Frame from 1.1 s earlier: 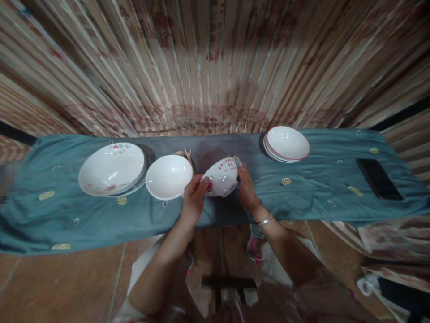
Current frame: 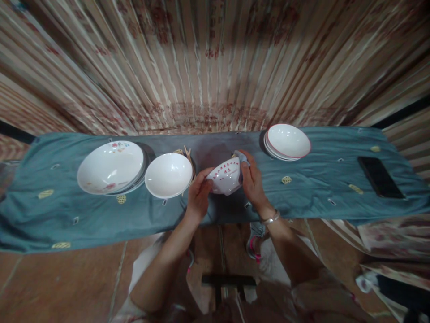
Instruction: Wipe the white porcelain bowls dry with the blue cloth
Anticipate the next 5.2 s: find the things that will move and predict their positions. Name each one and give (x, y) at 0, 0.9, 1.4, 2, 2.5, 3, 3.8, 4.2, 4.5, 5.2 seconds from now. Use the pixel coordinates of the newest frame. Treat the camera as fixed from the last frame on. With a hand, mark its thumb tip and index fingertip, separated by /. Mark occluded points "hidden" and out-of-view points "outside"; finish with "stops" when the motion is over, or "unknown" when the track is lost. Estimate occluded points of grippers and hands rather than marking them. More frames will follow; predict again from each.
small blue cloth: (242, 159) (241, 162) (242, 164) (249, 158) (242, 160) (235, 162) (241, 166) (242, 172) (248, 159) (245, 157)
left hand: (214, 179)/(214, 172) (211, 178)/(212, 175) (211, 179)/(212, 174) (217, 181)/(219, 176) (216, 177)/(216, 174) (214, 176)/(215, 179) (212, 176)/(210, 179) (213, 178)/(213, 179) (217, 182)/(218, 181) (218, 178)/(220, 183)
right hand: (244, 162)/(238, 151) (244, 163)/(235, 156) (245, 162)/(236, 156) (250, 160)/(244, 151) (243, 167)/(238, 150) (237, 173)/(231, 153) (242, 163)/(235, 156) (244, 163)/(235, 156) (250, 158)/(242, 152) (248, 159)/(241, 150)

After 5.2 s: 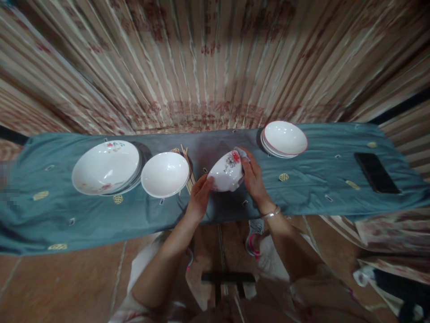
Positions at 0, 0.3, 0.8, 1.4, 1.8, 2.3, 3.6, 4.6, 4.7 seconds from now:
small blue cloth: (242, 155) (242, 155) (237, 158) (237, 158) (239, 159) (242, 160) (238, 159) stops
left hand: (214, 177)/(216, 181) (214, 177)/(217, 180) (209, 177)/(211, 172) (209, 174)/(210, 179) (208, 173)/(209, 177) (210, 174)/(211, 178) (212, 175)/(214, 171) stops
right hand: (244, 157)/(237, 148) (244, 158)/(236, 149) (240, 164)/(233, 150) (239, 163)/(232, 150) (241, 159)/(233, 153) (243, 158)/(234, 154) (240, 167)/(234, 150) stops

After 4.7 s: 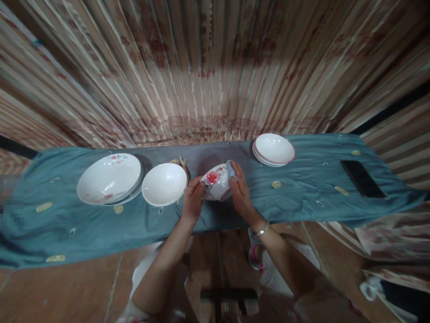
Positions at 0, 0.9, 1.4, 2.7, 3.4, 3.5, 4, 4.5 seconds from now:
small blue cloth: (231, 170) (235, 178) (241, 168) (225, 171) (229, 169) (230, 168) (235, 168) (236, 175)
right hand: (233, 178)/(230, 162) (235, 178)/(230, 169) (241, 169)/(237, 160) (226, 183)/(223, 163) (231, 176)/(227, 160) (233, 175)/(228, 159) (236, 171)/(231, 160) (236, 172)/(228, 166)

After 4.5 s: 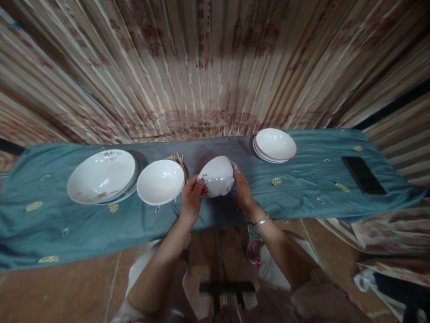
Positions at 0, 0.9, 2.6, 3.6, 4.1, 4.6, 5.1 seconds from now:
small blue cloth: (235, 172) (242, 163) (230, 164) (235, 176) (240, 165) (240, 162) (232, 164)
right hand: (235, 169)/(227, 162) (241, 163)/(236, 154) (233, 169)/(227, 155) (237, 167)/(228, 162) (242, 162)/(235, 156) (243, 163)/(236, 155) (236, 169)/(229, 157)

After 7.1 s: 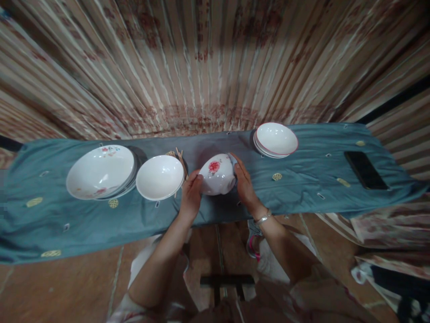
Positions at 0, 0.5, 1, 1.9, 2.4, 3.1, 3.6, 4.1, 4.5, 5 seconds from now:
white porcelain bowl with red flowers: hidden hidden (220, 174) (225, 175) (220, 177) (214, 177) (214, 174) (213, 173) (209, 174) (206, 173)
small blue cloth: (233, 162) (235, 171) (239, 165) (239, 156) (232, 158) (219, 163) (227, 160) (229, 163) (228, 173) (223, 178)
right hand: (236, 164)/(229, 155) (238, 165)/(229, 158) (240, 161)/(232, 155) (243, 158)/(235, 150) (236, 161)/(227, 151) (224, 172)/(215, 156) (231, 162)/(223, 152) (235, 163)/(226, 154) (231, 167)/(224, 158) (220, 183)/(224, 166)

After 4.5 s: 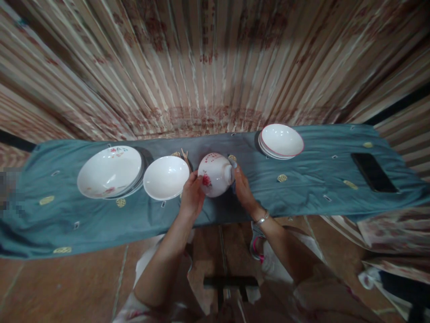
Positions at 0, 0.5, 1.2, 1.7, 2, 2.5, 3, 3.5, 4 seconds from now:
white porcelain bowl with red flowers: (215, 175) (212, 174) (210, 172) (216, 171) (218, 169) (223, 171) (228, 172) (224, 172) (219, 171)
small blue cloth: (233, 174) (229, 179) (218, 186) (218, 180) (222, 175) (229, 170) (239, 167) (239, 171) (235, 174)
left hand: (206, 174)/(203, 173) (203, 170)/(200, 168) (203, 166)/(201, 167) (211, 170)/(206, 168) (215, 172)/(211, 168) (223, 174)/(219, 169) (224, 176)/(223, 171) (220, 175)/(217, 169) (213, 170)/(209, 167)
right hand: (237, 168)/(229, 159) (225, 184)/(229, 167) (212, 202)/(225, 177) (213, 197)/(216, 173) (218, 190)/(220, 167) (228, 178)/(230, 158) (241, 166)/(234, 156) (240, 164)/(230, 165) (236, 170)/(227, 172)

